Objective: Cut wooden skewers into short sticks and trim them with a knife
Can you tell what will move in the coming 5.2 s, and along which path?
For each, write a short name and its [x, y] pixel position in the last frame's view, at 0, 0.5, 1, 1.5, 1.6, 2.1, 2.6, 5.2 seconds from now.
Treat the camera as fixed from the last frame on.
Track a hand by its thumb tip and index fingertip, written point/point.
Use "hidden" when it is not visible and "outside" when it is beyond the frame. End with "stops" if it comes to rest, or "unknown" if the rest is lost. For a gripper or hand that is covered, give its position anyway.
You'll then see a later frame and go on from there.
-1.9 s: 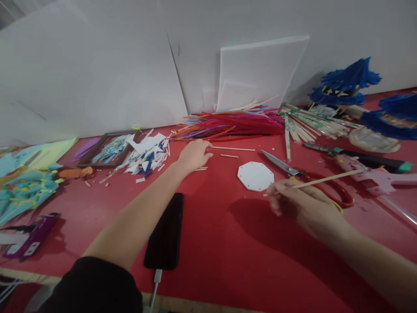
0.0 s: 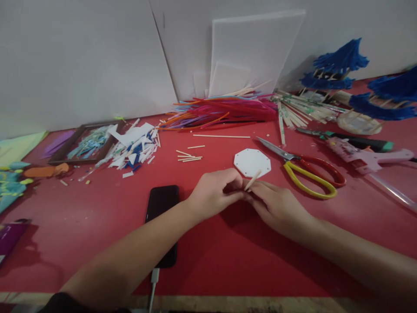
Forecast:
scissors with red and yellow handles: [296, 163] [296, 163] [296, 163] [296, 163] [296, 163] [296, 163] hidden [310, 201]
long wooden skewer: [251, 182] [244, 176] [244, 176] [252, 185] [252, 184] [254, 183] [254, 183] [259, 189]
left hand: [250, 193]/[237, 191] [251, 184]/[249, 181] [246, 192]/[239, 188] [256, 196]/[243, 192] [259, 195]/[244, 192] [261, 195]/[248, 196] [252, 197]/[247, 198] [252, 201]/[245, 199]
right hand: [250, 194]/[239, 198] [248, 191]/[237, 181] [243, 191]/[241, 198] [241, 193]/[239, 202] [241, 193]/[239, 202] [242, 194]/[247, 203] unknown

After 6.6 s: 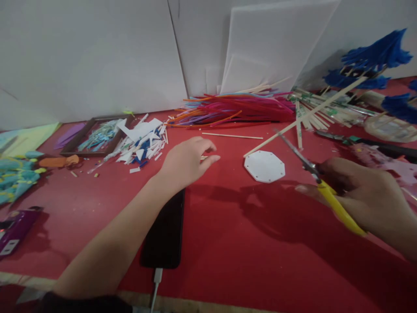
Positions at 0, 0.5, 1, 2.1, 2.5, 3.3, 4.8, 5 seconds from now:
scissors with red and yellow handles: [321, 181] [291, 189] [287, 204] [286, 204] [288, 206] stops
long wooden skewer: [306, 116] [268, 146] [287, 179] [289, 181] [293, 181] [294, 181] [314, 191] [310, 191]
left hand: [212, 159]/[213, 154] [250, 170]/[241, 168] [264, 197]/[257, 193] [268, 200]/[259, 194] [259, 200]/[262, 199] [265, 199]/[263, 200] [271, 201]/[272, 206] [269, 201]/[269, 207]
right hand: [294, 184]/[322, 184] [278, 194]/[299, 193] [279, 205]/[284, 200] [275, 203]/[278, 196] [287, 207]/[285, 203] [280, 206]/[281, 198] [285, 212]/[288, 205] [293, 208]/[295, 209]

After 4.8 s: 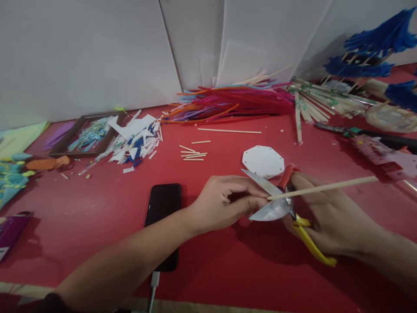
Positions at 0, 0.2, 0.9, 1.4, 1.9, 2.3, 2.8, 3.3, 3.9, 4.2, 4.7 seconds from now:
scissors with red and yellow handles: [291, 207] [290, 206] [282, 199] [284, 192] [314, 160] stops
long wooden skewer: [316, 190] [312, 190] [293, 180] [237, 142] [256, 153] [272, 190] [265, 193] [264, 196] [263, 198] [268, 186] [271, 186]
left hand: [270, 201]/[271, 206] [268, 201]/[269, 206] [262, 199]/[261, 196] [239, 163]/[230, 169] [240, 168]/[238, 174] [245, 190]/[247, 194] [244, 195]/[245, 195] [242, 197]/[242, 196] [242, 199]/[243, 199] [245, 185]/[243, 189] [256, 185]/[251, 186]
right hand: [284, 210]/[287, 203] [293, 206]/[296, 207] [271, 201]/[277, 187] [269, 199]/[282, 184] [313, 170]/[330, 177] [284, 194]/[274, 190] [267, 195]/[261, 200] [268, 197]/[262, 202] [267, 199]/[263, 207] [267, 186]/[259, 188] [270, 189]/[262, 190]

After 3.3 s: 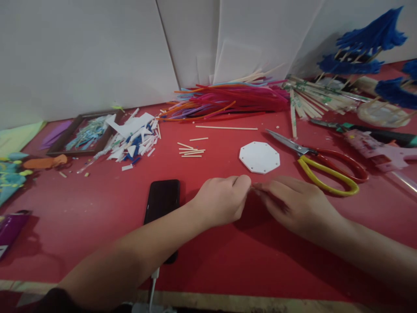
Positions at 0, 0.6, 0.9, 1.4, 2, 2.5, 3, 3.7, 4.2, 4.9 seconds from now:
long wooden skewer: [261, 190] [259, 192] [264, 180] [266, 180] [270, 197] [274, 197] [227, 145] [269, 149] [241, 168] [238, 172]
short wooden stick: hidden hidden [244, 178] [247, 177] [249, 187] [249, 182] [243, 186] [228, 171] [229, 172] [233, 174]
left hand: [239, 192]/[239, 192] [239, 194]/[240, 194] [242, 179]/[240, 183] [252, 179]/[247, 180] [251, 187]/[247, 191] [250, 181]/[250, 187] [243, 180]/[243, 186] [228, 173]/[238, 172] [228, 173]/[236, 170] [232, 177]/[234, 176]
right hand: [264, 191]/[258, 196] [263, 192]/[259, 201] [263, 181]/[256, 183] [265, 182]/[258, 184] [263, 188]/[253, 192] [269, 193]/[268, 203] [216, 144]/[213, 146] [254, 161]/[254, 172] [242, 171]/[237, 174] [238, 178]/[232, 182]

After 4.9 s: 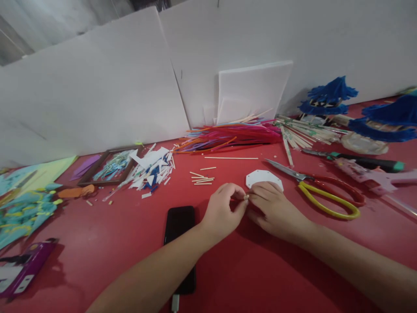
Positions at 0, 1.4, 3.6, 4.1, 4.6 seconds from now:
left hand: [243, 202]/[245, 201] [250, 203]/[250, 200] [252, 209]/[251, 207] [253, 210]/[251, 209] [253, 210]/[251, 211]

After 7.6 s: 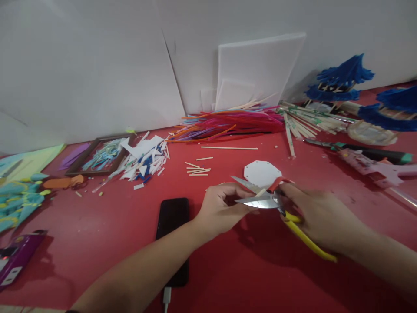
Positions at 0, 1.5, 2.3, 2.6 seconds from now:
left hand: [265, 208]/[253, 201] [261, 207]/[255, 206] [256, 203]/[257, 200] [258, 202]/[259, 200]
right hand: [284, 208]/[277, 203] [286, 208]/[280, 206] [263, 208]/[274, 198] [264, 211]/[275, 199]

